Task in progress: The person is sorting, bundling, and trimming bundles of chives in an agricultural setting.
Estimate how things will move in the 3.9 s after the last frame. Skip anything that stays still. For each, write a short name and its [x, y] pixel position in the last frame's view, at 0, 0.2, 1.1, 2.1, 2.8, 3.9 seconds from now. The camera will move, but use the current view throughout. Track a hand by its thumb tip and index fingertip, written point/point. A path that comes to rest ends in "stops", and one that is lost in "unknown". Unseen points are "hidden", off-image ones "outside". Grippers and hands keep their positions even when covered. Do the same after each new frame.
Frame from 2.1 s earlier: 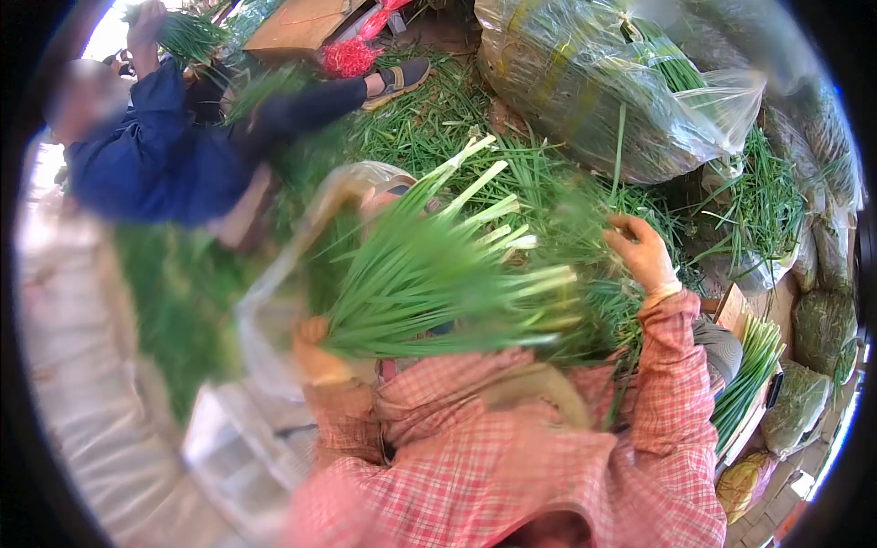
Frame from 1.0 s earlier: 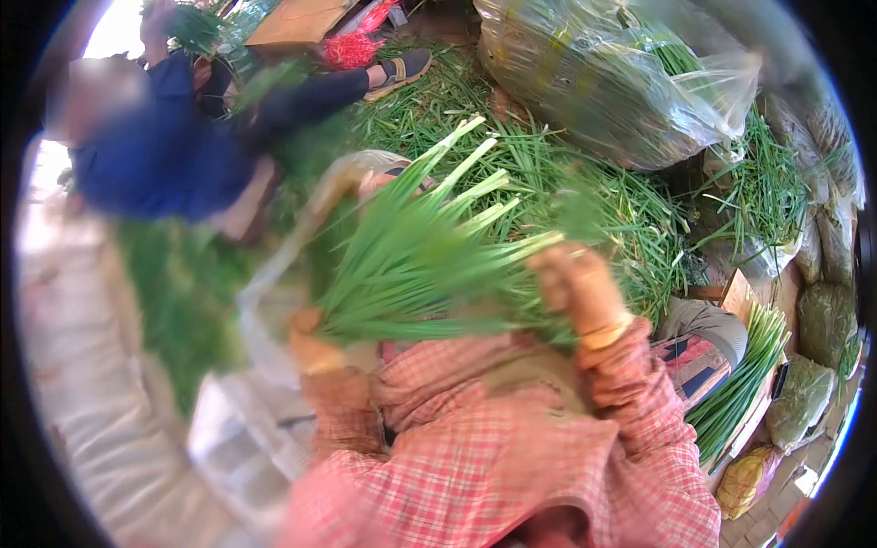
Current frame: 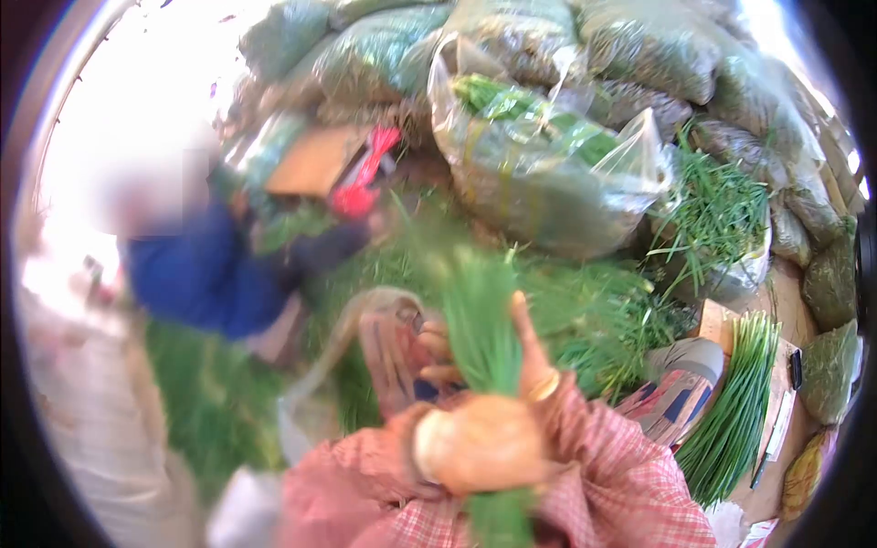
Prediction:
handful of loose green chives: [486, 342] [561, 267] [572, 341] [577, 349] [552, 381] [590, 371]
left hand: [524, 490]/[513, 471] [573, 459]/[571, 448] [530, 305]/[529, 290] [524, 349]/[528, 329] [483, 391]/[494, 380] [388, 240]/[390, 235]
right hand: [516, 295]/[440, 312] [562, 302]/[529, 295] [556, 409]/[551, 391] [565, 418]/[561, 403] [562, 437]/[562, 400] [576, 433]/[570, 423]

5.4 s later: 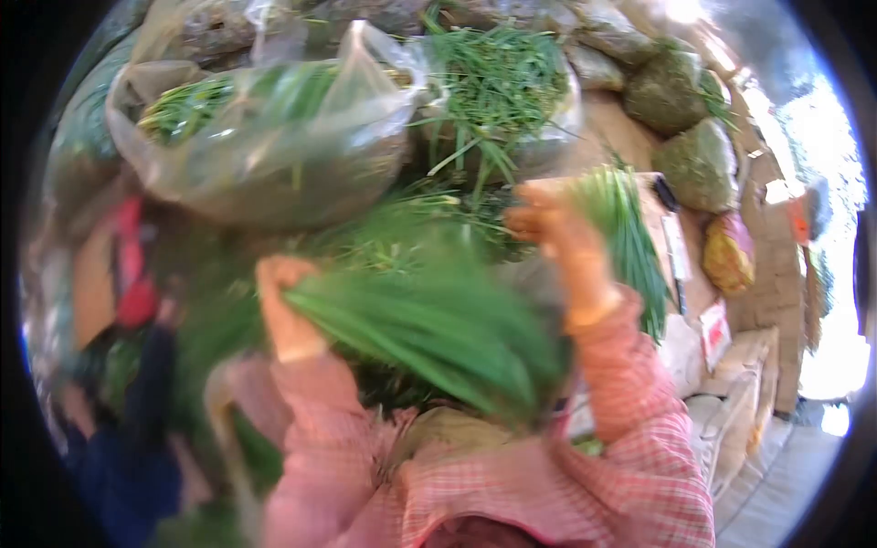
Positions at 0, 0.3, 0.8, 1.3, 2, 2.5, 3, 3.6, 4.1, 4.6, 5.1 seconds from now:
handful of loose green chives: [425, 326] [315, 199] [691, 196] [669, 250] hidden hidden hidden hidden hidden hidden hidden
thick bundle of green chives: [626, 247] [626, 247] [626, 247] [645, 261] [631, 236] [631, 236] [631, 236] [641, 254] [631, 250] stops
red tying string: hidden [573, 232] hidden hidden [647, 206] [630, 209] [629, 213] stops
left hand: [273, 261]/[284, 280] [164, 297]/[180, 282] [761, 127]/[729, 117] [662, 199]/[649, 172] [588, 239]/[583, 237] [617, 234]/[616, 232] [613, 229]/[615, 228] [634, 216]/[630, 219] [634, 216]/[634, 208] [638, 216]/[637, 207] [639, 214]/[636, 217]
right hand: [548, 216]/[525, 203] [647, 284]/[631, 265] [711, 302]/[776, 256] [694, 230]/[718, 201] [662, 203]/[660, 197] [636, 203]/[636, 215] [643, 211]/[640, 220] [636, 214]/[639, 219] [635, 217]/[635, 225] [638, 218]/[639, 222] [644, 218]/[639, 219]

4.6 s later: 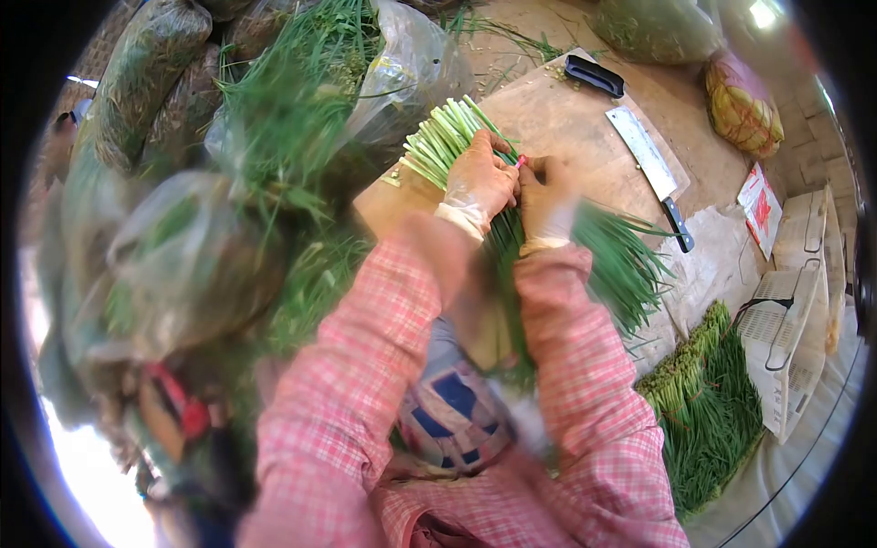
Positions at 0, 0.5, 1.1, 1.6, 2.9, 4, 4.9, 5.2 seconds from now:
thick bundle of green chives: [523, 219] [531, 218] [545, 237] [539, 241] [537, 223] [555, 253] outside [540, 142]
left hand: [514, 168]/[507, 153] [514, 164]/[515, 167] [527, 209]/[536, 150] [510, 196]/[521, 155] [500, 179]/[519, 153] [561, 139]/[563, 133] [378, 385]/[400, 99] [447, 310]/[452, 114]
right hand: [524, 164]/[530, 169] [527, 165]/[525, 167] [530, 162]/[530, 166] [569, 135]/[565, 131] [498, 180]/[506, 179] [445, 266]/[430, 267] [439, 217]/[458, 172] [486, 209]/[506, 180]

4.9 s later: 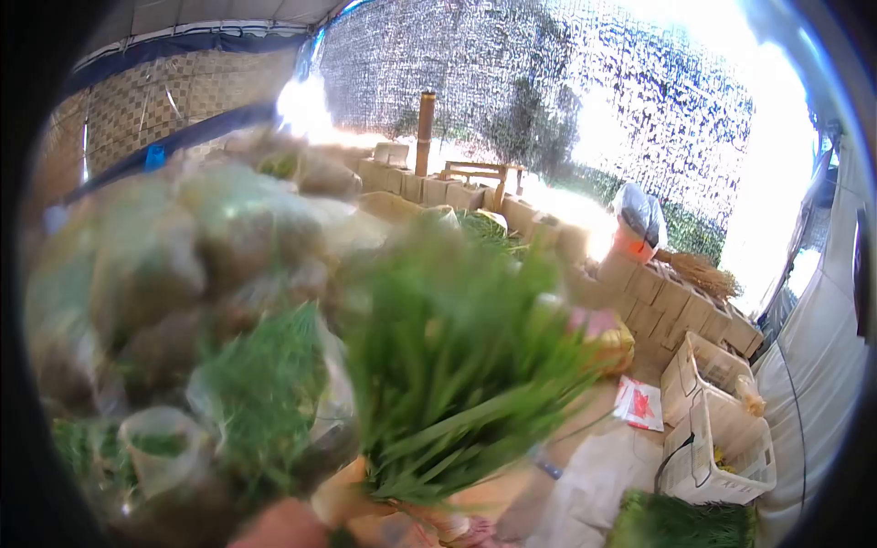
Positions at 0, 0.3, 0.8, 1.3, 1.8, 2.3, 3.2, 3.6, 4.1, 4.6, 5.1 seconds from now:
thick bundle of green chives: [445, 397] [440, 453] [436, 443] [433, 448] [488, 480] [468, 491] [462, 488] [463, 476] [436, 479] [393, 509] [432, 519]
red tying string: hidden hidden hidden hidden [448, 495] [439, 499] hidden hidden hidden hidden [442, 519]
left hand: [411, 519]/[400, 447] [420, 510]/[407, 448] [417, 504]/[403, 447] [412, 521]/[402, 459] [417, 512]/[446, 472] [413, 512]/[405, 469] [417, 506]/[411, 495] [417, 489]/[412, 474] [407, 488]/[402, 482] [423, 501]/[417, 493] [431, 522]/[411, 496]
right hand: [402, 488]/[405, 470] [417, 487]/[424, 472] [426, 490]/[433, 476] [423, 497]/[432, 483] [442, 506]/[432, 493] [457, 525]/[460, 512] [432, 544]/[432, 539] [426, 470]/[426, 471] [416, 512]/[412, 510] [432, 453]/[435, 449] [476, 517]/[476, 499]

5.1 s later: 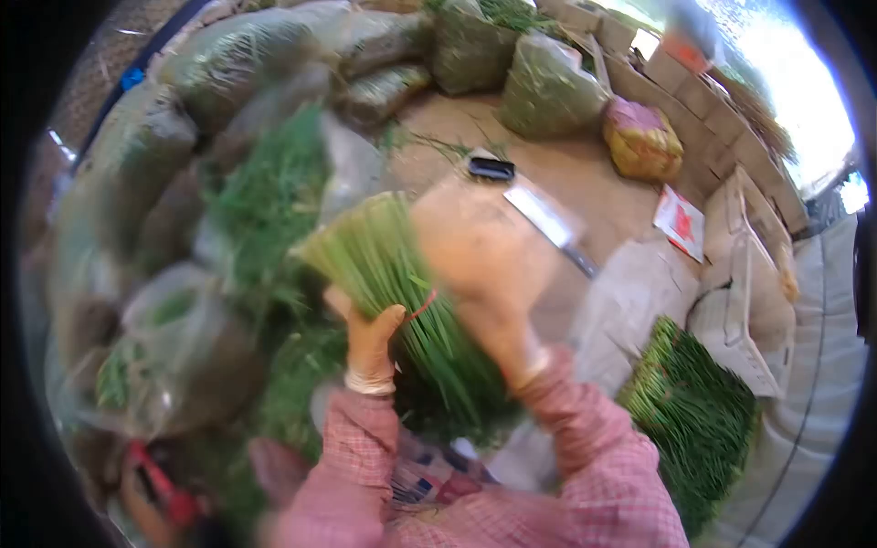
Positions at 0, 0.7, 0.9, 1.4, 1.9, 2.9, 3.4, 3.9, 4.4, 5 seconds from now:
thick bundle of green chives: [411, 304] [401, 307] [379, 301] [369, 300] [372, 301] [371, 305] [393, 302] [464, 395] [670, 413] [728, 372]
cleaver with black handle: [550, 226] [553, 229] [575, 273] [512, 290] [494, 299] [462, 263] [464, 277] [508, 254] stops
red tying string: [423, 304] hidden hidden hidden hidden [406, 292] [478, 331] [581, 383] [687, 430] [729, 365]
left hand: [406, 307]/[389, 273] [417, 327]/[429, 292] [432, 325]/[437, 264] [454, 303]/[448, 270] [459, 306]/[449, 280] [450, 295]/[446, 285] [468, 307]/[466, 294] [487, 372]/[498, 337] [694, 410]/[695, 356] [491, 332]/[483, 283]
right hand: [469, 305]/[471, 280] [569, 266]/[568, 244] [578, 314]/[586, 292] [521, 345]/[523, 332] [511, 352]/[511, 340] [475, 316]/[476, 317] [463, 297]/[464, 297] [483, 346]/[483, 328] [642, 454]/[689, 391] [725, 384]/[741, 357]

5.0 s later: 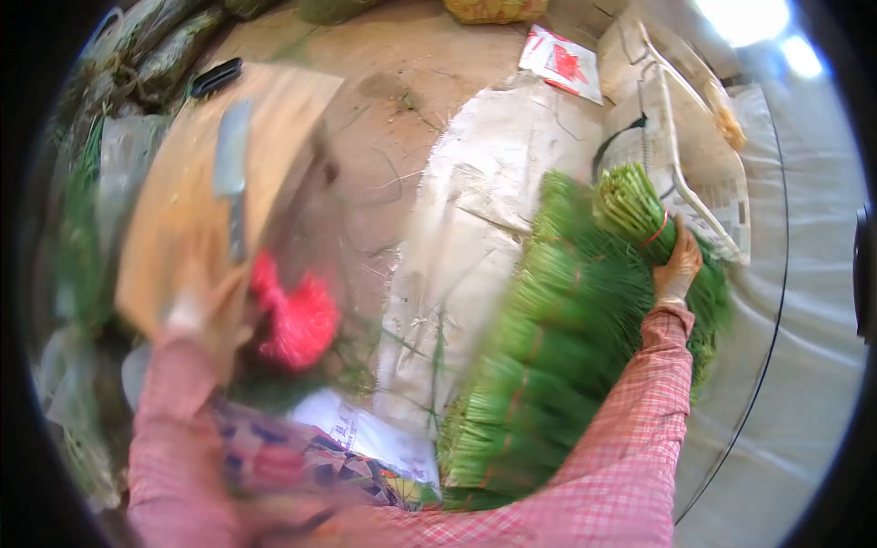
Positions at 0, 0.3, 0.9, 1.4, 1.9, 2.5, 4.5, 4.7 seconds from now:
thick bundle of green chives: [660, 240] [597, 246] [590, 229] [590, 229] [590, 229] [590, 229] hidden hidden
cleaver with black handle: [232, 171] [232, 171] [232, 171] [232, 171] [232, 171] [147, 144] hidden hidden
red tying string: [659, 229] [587, 243] hidden hidden hidden hidden hidden hidden
red tying string: hidden hidden hidden hidden [390, 269] [227, 167] hidden hidden
left hand: [238, 279]/[205, 223] [236, 278]/[205, 228] [242, 271]/[208, 230] [237, 266]/[203, 226] [230, 259]/[198, 229] [142, 215]/[139, 209] outside outside
right hand: [659, 257]/[677, 216] [601, 253]/[598, 236] [462, 243]/[467, 242] [324, 257]/[323, 250] [453, 252]/[460, 249] [269, 164]/[273, 151] [153, 142]/[147, 132] [79, 306]/[72, 302]

